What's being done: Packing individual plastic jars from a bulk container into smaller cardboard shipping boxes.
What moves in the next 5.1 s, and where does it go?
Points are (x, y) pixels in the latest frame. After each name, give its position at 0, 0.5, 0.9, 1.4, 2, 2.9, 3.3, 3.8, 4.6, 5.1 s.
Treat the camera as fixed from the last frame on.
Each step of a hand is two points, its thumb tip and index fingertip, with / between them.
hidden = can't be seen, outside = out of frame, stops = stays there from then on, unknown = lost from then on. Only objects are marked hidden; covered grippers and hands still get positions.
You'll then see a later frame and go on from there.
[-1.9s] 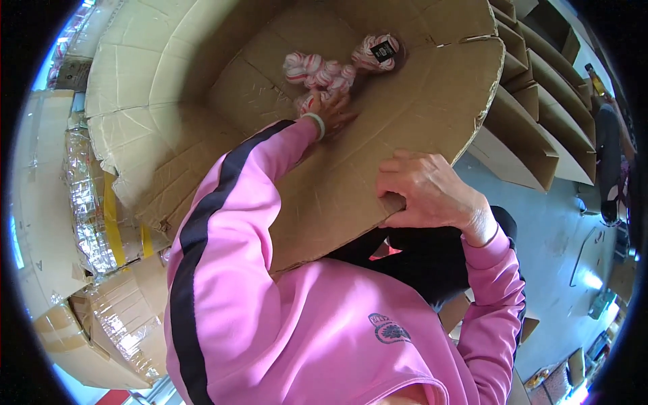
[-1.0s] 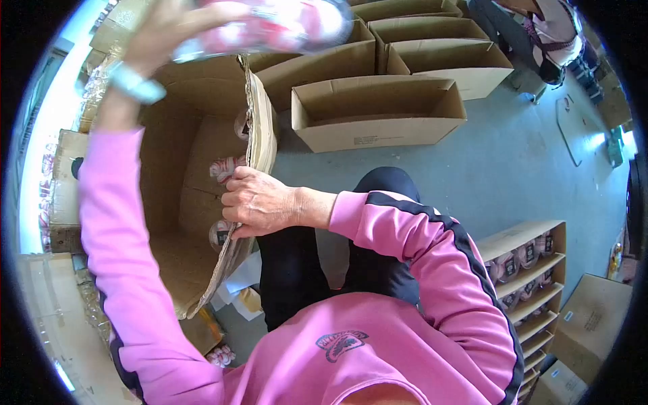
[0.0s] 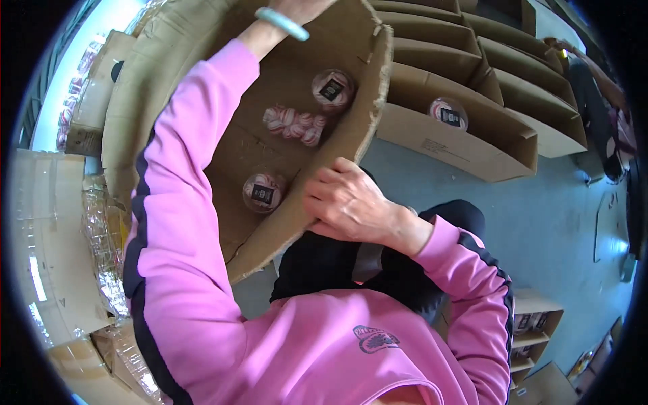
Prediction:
clear jar of pink-white sweets: (332, 89) (344, 95) (276, 64) (438, 28) (421, 103) stops
clear jar of pink-white sweets: (295, 125) (295, 125) (295, 125) (295, 125) (295, 125) (295, 143) (264, 156) (274, 125) (537, 86) (492, 120)
large bulk cardboard box: (253, 127) (253, 121) (246, 106) (229, 117) (226, 121) (259, 150) (264, 150) (239, 172) (247, 92) (223, 83)
left hand: outside (353, 122)/(348, 83) (266, 74)/(253, 33) (393, 25)/outside (389, 7)/outside (336, 164)/(342, 156) (306, 158)/(302, 150) (277, 118)/(263, 100) (508, 71)/(512, 20) (474, 110)/(487, 72)
right hand: (316, 227)/(320, 211) (320, 250)/(322, 237) (294, 222)/(298, 215) (258, 199)/(262, 184) (269, 197)/(271, 186) (342, 271)/(339, 261) (348, 268)/(344, 258) (332, 215)/(332, 201) (273, 178)/(277, 160) (261, 184)/(250, 160)

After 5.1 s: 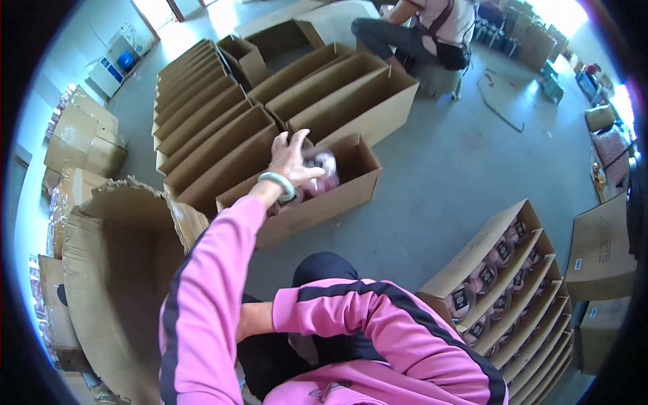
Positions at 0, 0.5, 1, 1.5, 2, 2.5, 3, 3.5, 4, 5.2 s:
clear jar of pink-white sweets: (320, 173) (303, 204) (303, 204) (303, 204) (303, 204) (303, 204) (344, 240) (360, 234) (381, 229) (390, 216)
clear jar of pink-white sweets: (198, 357) (198, 357) (182, 338) (171, 323) (62, 235) (243, 200) (255, 218) (305, 242) (318, 231) (366, 231)
large bulk cardboard box: (137, 289) (146, 286) (159, 283) (154, 299) (154, 308) stops
narrow cardboard shipping box: (309, 192) (309, 192) (309, 192) (309, 192) (309, 192) (312, 215) (314, 249) (314, 249) (314, 249) (340, 236)
left hand: (316, 168)/(303, 129) (174, 288)/(165, 281) (252, 346)/(249, 332) (191, 322)/(171, 300) (72, 227)/(53, 208) (260, 210)/(234, 162) (268, 232)/(244, 181) (301, 258)/(284, 202) (315, 244)/(305, 196) (258, 257)/(243, 236)
right hand: (216, 343)/(196, 330) (239, 336)/(234, 324) (255, 350)/(251, 340) (234, 339)/(228, 330) (261, 203)/(248, 180) (336, 224)/(335, 223) (363, 247)/(367, 206) (373, 245)/(380, 197) (396, 240)/(401, 194) (382, 232)/(373, 206)

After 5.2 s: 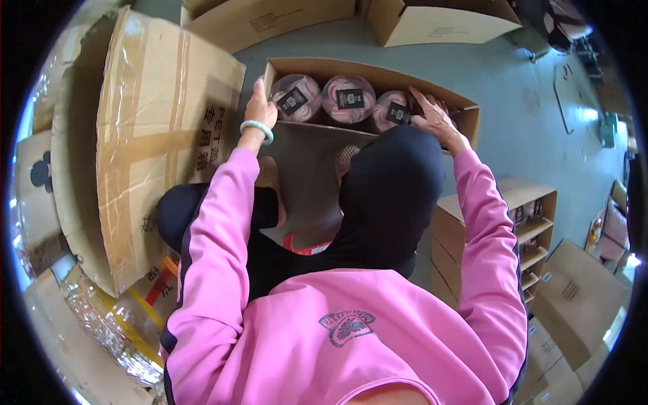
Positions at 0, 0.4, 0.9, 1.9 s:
clear jar of pink-white sweets: (433, 107) (452, 122) stops
clear jar of pink-white sweets: (394, 111) (407, 114) (407, 106) (407, 106)
narrow cardboard shipping box: (370, 104) (384, 106) (380, 101) (477, 146)
left hand: (268, 102)/(257, 77) (285, 103)/(278, 79) (284, 96)/(275, 76) (261, 82)/(262, 75)
right hand: (410, 119)/(410, 91) (395, 128)/(394, 96) (394, 122)/(389, 104) (454, 154)/(456, 158)

